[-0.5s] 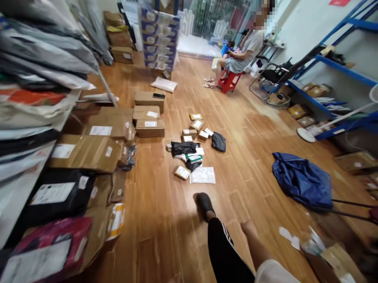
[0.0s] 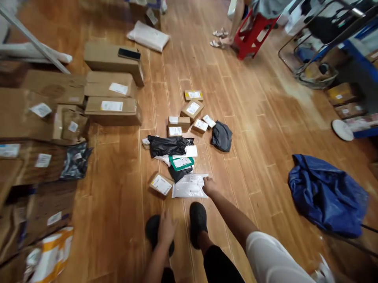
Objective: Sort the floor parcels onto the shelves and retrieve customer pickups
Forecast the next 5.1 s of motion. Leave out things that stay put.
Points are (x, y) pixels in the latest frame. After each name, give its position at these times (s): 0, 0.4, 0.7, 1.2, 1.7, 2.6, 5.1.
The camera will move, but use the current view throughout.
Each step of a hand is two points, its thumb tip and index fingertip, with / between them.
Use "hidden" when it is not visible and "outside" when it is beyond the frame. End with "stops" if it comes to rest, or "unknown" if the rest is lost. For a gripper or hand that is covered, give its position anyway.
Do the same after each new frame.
small flat white mailer: (190, 151) (194, 154) (198, 157) (184, 187) (189, 175) (163, 180) hidden
green mailer: (182, 162) (182, 161) (184, 170) (185, 168) (186, 185) (175, 184) hidden
small dark gray poly mailer: (179, 173) (179, 173) hidden hidden hidden (187, 173) hidden
puffy white poly mailer: (164, 160) (164, 160) (164, 160) (164, 160) (164, 160) (164, 160) (186, 154)
left hand: (176, 217)/(171, 207) (180, 162)/(177, 163) (178, 168)/(174, 171) (183, 188)/(186, 184) (185, 178)/(183, 174) (162, 183)/(163, 179) unknown

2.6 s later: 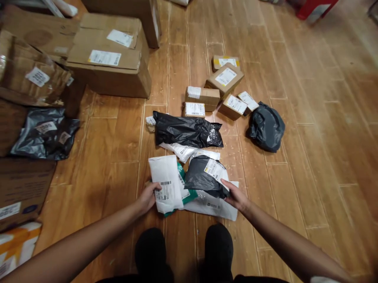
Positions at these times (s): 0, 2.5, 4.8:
small flat white mailer: (166, 182) hidden (191, 161)
puffy white poly mailer: (186, 153) (202, 144) (183, 180)
right hand: (221, 179)/(215, 179) (203, 150)/(204, 147) (189, 183)/(192, 185)

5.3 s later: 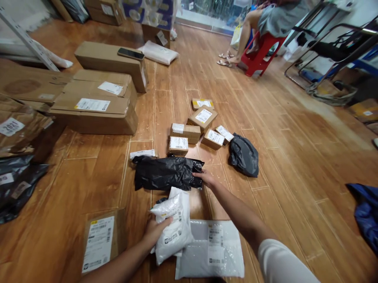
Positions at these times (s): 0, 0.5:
glossy black bubble mailer: (194, 173) (211, 192)
right hand: (196, 172)/(197, 170) (224, 206)/(221, 204)

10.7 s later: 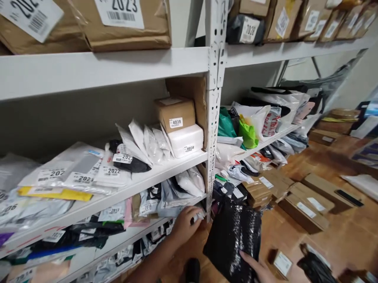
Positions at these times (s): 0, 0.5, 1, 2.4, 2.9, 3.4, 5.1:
glossy black bubble mailer: (234, 238) (220, 214) (221, 216) (209, 164) (147, 125) (149, 124) hidden
left hand: (202, 222)/(206, 214) (195, 190)/(195, 180) (191, 196)/(192, 182) (158, 153)/(162, 144) unknown
right hand: (241, 249)/(237, 246) (221, 229)/(226, 214) (240, 242)/(231, 223) (208, 183)/(214, 174) (160, 141)/(154, 124) (150, 134)/(152, 133) outside

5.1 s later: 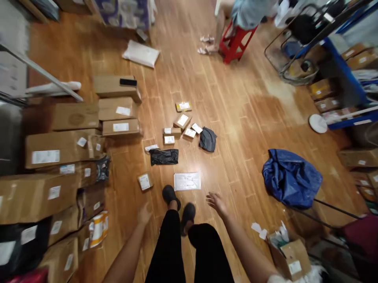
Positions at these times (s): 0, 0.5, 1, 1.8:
long black poly mailer: (164, 156) (168, 155) (180, 169) (174, 168)
large white bubble mailer: (187, 182) (187, 176) (191, 167) (193, 160)
left hand: (152, 211)/(150, 205) (168, 158)/(168, 160) (176, 170)/(175, 169) (172, 168)/(172, 171)
right hand: (211, 194)/(210, 194) (189, 179)/(186, 172) (191, 165)/(191, 163) (195, 159)/(195, 158)

